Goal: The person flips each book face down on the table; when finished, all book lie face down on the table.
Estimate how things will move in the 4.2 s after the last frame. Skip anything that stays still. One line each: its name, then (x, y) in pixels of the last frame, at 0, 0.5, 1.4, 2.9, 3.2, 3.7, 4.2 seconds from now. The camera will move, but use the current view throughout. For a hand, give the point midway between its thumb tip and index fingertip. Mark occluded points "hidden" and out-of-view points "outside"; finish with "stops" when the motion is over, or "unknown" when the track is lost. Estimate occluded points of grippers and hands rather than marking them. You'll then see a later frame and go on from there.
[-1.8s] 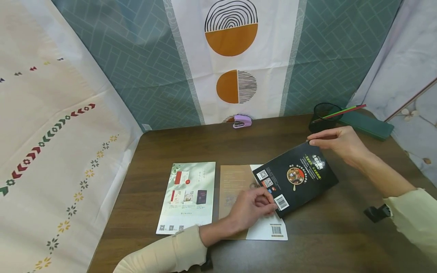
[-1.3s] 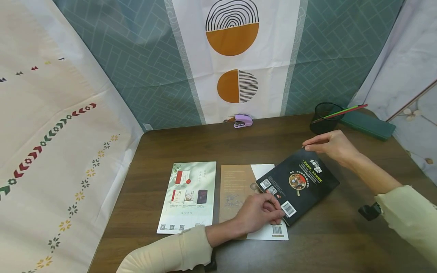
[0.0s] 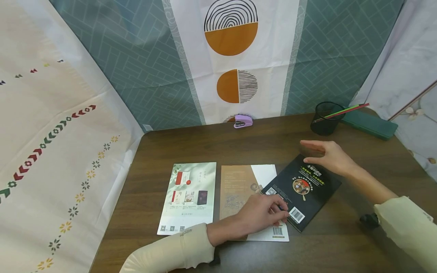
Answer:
black book: (301, 192) (301, 192) (301, 191) (315, 200) (316, 202) (317, 204) (318, 205)
left hand: (286, 214) (271, 187) (272, 191) (290, 220) (293, 224) (296, 228) (297, 229)
right hand: (301, 151) (317, 171) (323, 182) (327, 176) stops

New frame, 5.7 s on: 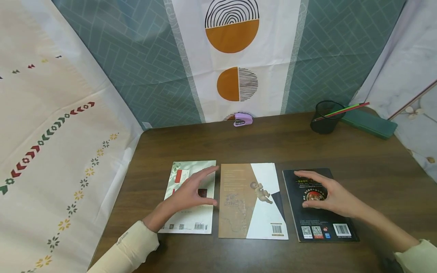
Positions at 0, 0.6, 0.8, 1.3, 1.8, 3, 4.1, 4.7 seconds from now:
black book: (318, 203) (318, 203) (317, 203) (312, 202) (309, 202) (311, 186) stops
brown and white book: (251, 199) (251, 199) (251, 199) (251, 199) (252, 199) (255, 187) stops
pale green and white book: (189, 196) (189, 196) (190, 195) (194, 198) hidden (200, 188) hidden (198, 188)
left hand: (216, 187) (202, 197) (202, 198) (207, 201) unknown
right hand: (297, 189) (299, 197) (297, 199) (292, 198) (290, 198) (291, 185) stops

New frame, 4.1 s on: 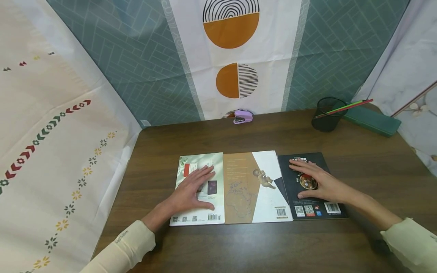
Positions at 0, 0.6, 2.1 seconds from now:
black book: (311, 185) (314, 185) (320, 185)
right hand: (291, 182) (294, 182) (302, 182)

